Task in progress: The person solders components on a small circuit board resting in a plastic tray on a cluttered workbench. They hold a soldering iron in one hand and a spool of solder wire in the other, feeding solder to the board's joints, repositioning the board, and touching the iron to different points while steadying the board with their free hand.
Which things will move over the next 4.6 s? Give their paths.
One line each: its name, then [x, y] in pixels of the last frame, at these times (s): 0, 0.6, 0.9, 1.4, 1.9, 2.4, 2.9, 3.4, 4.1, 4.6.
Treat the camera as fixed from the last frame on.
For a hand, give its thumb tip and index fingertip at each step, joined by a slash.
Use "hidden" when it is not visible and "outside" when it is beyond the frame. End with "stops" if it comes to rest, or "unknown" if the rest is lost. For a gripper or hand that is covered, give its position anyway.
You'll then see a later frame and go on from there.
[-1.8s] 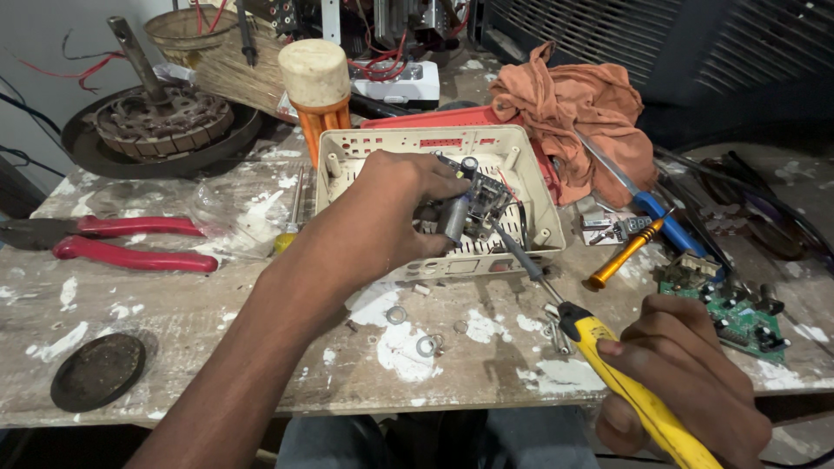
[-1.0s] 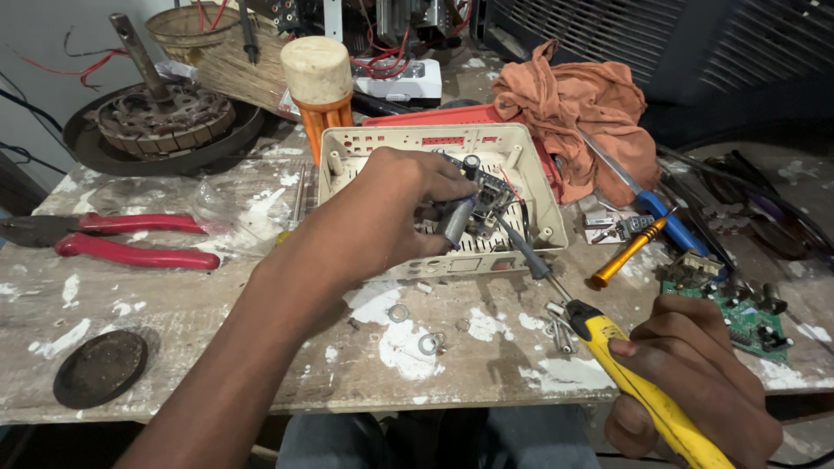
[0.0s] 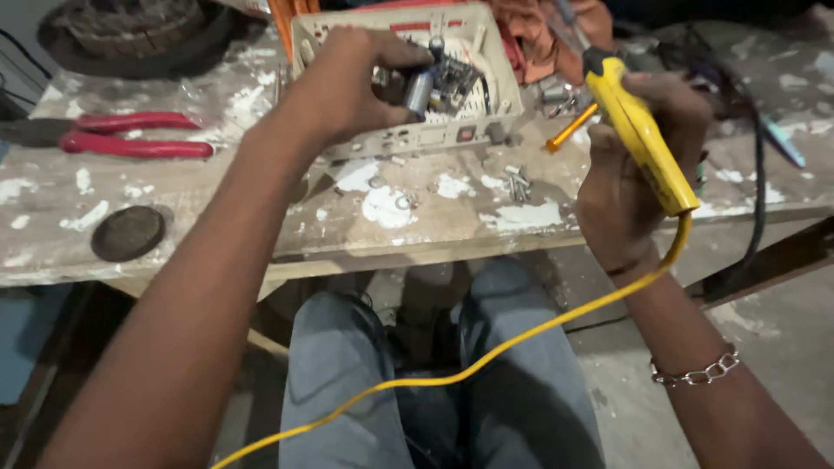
yellow soldering iron: [618, 102] [603, 134] [592, 156] [580, 158] [574, 158] [571, 160] [573, 162] [578, 163] [575, 168] [592, 162]
right hand: [606, 117]/[641, 88] [591, 150]/[624, 123] [574, 168]/[606, 133] [562, 164]/[574, 139] [547, 167]/[568, 143] [548, 158]/[562, 141] [551, 162]/[564, 146] [557, 168]/[577, 140] [559, 174]/[569, 149] [575, 172]/[611, 139]

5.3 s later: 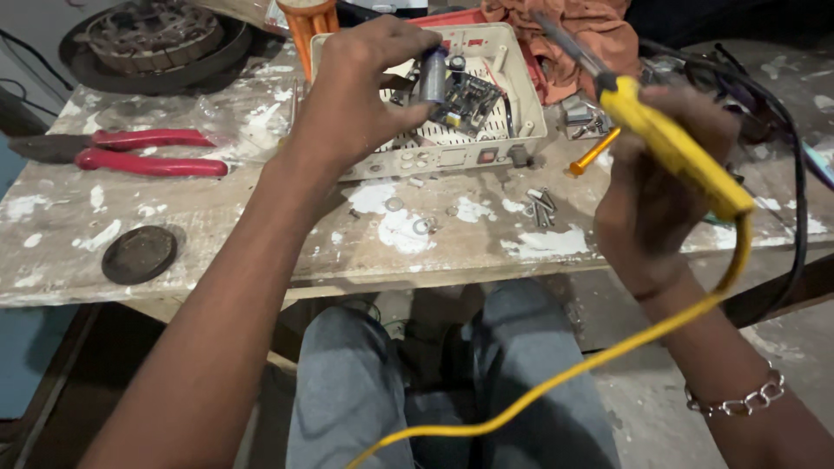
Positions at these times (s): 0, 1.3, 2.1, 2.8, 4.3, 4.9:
yellow soldering iron: [641, 117] [677, 130] [651, 125] [648, 128] [637, 131] [647, 130]
blue spool of solder wire: [433, 79] [445, 108] [443, 112] [449, 110] stops
left hand: [427, 104]/[439, 34] [431, 137]/[458, 70] [427, 136]/[459, 72] [431, 136]/[462, 69] stops
right hand: [620, 130]/[655, 106] [734, 154]/[708, 98] [671, 146]/[672, 98] [665, 150]/[667, 104] [645, 149]/[646, 109] [671, 148]/[670, 91]

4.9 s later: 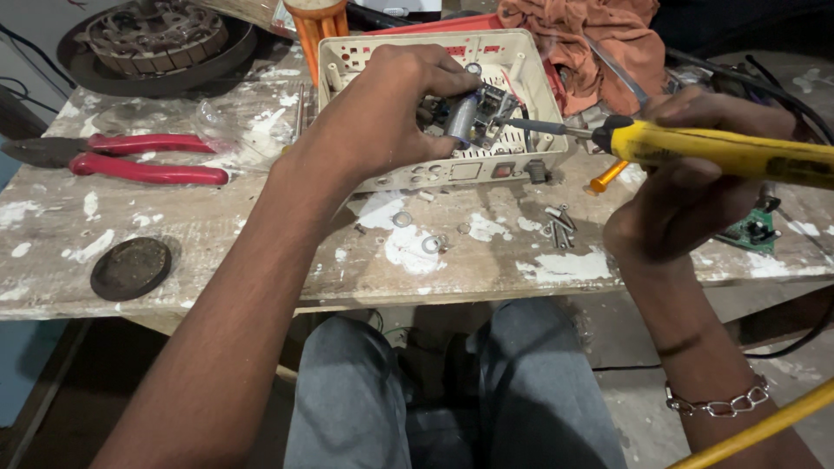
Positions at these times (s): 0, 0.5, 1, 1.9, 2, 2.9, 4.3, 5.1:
yellow soldering iron: [672, 145] [679, 146] [679, 146] [672, 145] [672, 145] [666, 111] [587, 93] [586, 91]
blue spool of solder wire: [463, 117] [458, 117] [459, 118] [459, 120] [458, 120] [431, 102] [416, 200] [416, 200]
small dark circuit board: [490, 108] [488, 108] [488, 108] [488, 108] [488, 108] [473, 107] [473, 107] [487, 122]
left hand: [446, 140]/[478, 76] [443, 146]/[472, 81] [445, 142]/[474, 76] [440, 147]/[473, 81] [441, 147]/[473, 78] [437, 149]/[427, 56] [430, 185]/[424, 137] [484, 122]/[490, 104]
right hand: [701, 166]/[698, 104] [706, 162]/[678, 115] [693, 167]/[666, 114] [694, 183]/[704, 116] [694, 185]/[703, 119] [640, 143]/[685, 112] [559, 116]/[590, 94] [559, 111]/[588, 89]

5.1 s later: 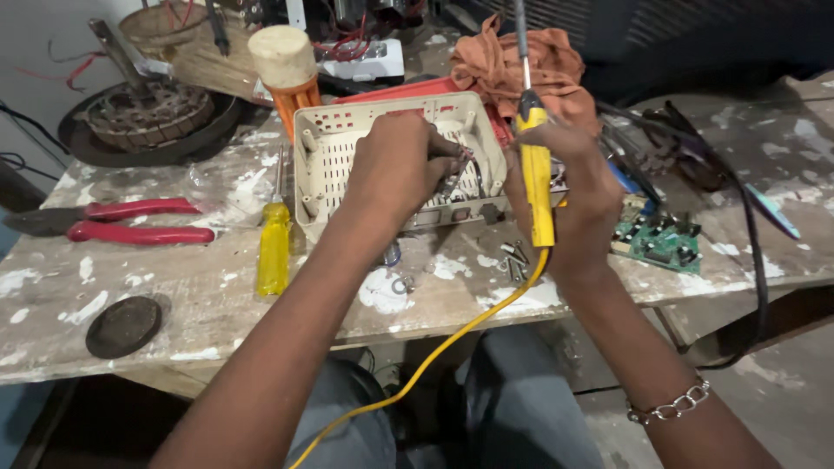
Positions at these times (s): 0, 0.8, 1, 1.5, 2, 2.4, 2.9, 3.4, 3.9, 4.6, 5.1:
yellow soldering iron: [533, 138] [543, 143] [545, 147] [550, 146] [546, 148] [524, 149] [518, 149] [502, 142] [512, 142] stops
left hand: [452, 166]/[456, 149] [456, 167]/[454, 157] [454, 167]/[455, 159] [455, 167]/[455, 155] [454, 165]/[454, 153] [452, 164]/[456, 150] [455, 191]/[459, 165] [447, 201]/[457, 171] [453, 192]/[458, 173] [448, 190]/[454, 156] [444, 166]/[445, 151]
right hand: [513, 155]/[534, 137] [520, 157]/[545, 144] [519, 153]/[546, 143] [525, 155]/[553, 142] [520, 157]/[548, 140] [495, 172]/[521, 143] [494, 175]/[517, 137] [477, 177]/[499, 137] [485, 173]/[507, 132] stops

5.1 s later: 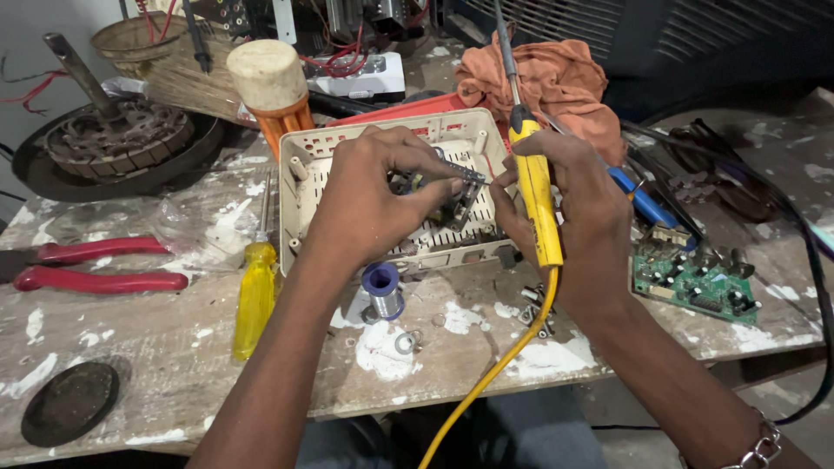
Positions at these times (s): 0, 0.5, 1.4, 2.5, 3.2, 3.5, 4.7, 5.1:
left hand: [450, 189]/[451, 172] [441, 174]/[444, 159] [453, 185]/[451, 182] [439, 150]/[431, 171] [451, 195]/[464, 164] [450, 191]/[469, 166] [458, 195]/[459, 160] [456, 194]/[464, 169]
right hand: [496, 195]/[524, 147] [501, 199]/[532, 148] [499, 190]/[533, 145] stops

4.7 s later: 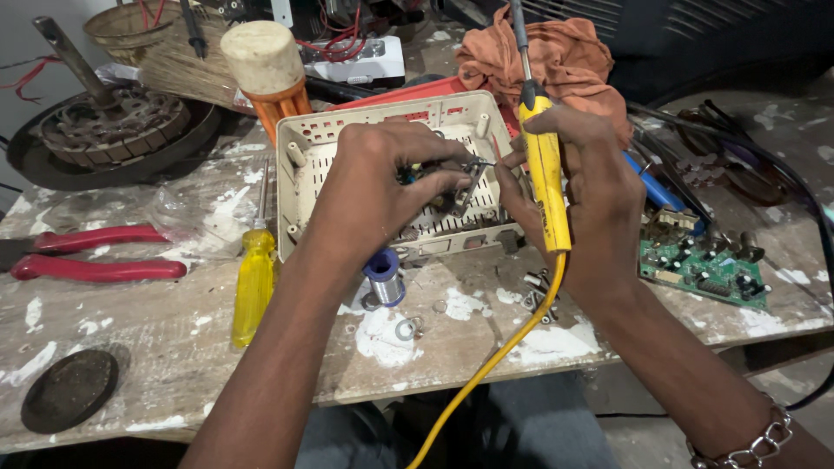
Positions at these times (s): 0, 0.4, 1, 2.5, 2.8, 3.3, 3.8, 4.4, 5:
left hand: [459, 182]/[460, 146] [457, 181]/[466, 155] [456, 180]/[459, 147] [446, 208]/[455, 163] [436, 207]/[446, 162] [442, 213]/[459, 173] [453, 216]/[460, 180] [448, 207]/[456, 181] [451, 202]/[454, 179]
right hand: [501, 169]/[539, 123] [499, 170]/[540, 124] [505, 173]/[544, 124] [496, 193]/[522, 123] [503, 183]/[537, 116] [506, 190]/[535, 118] [508, 191]/[528, 123] stops

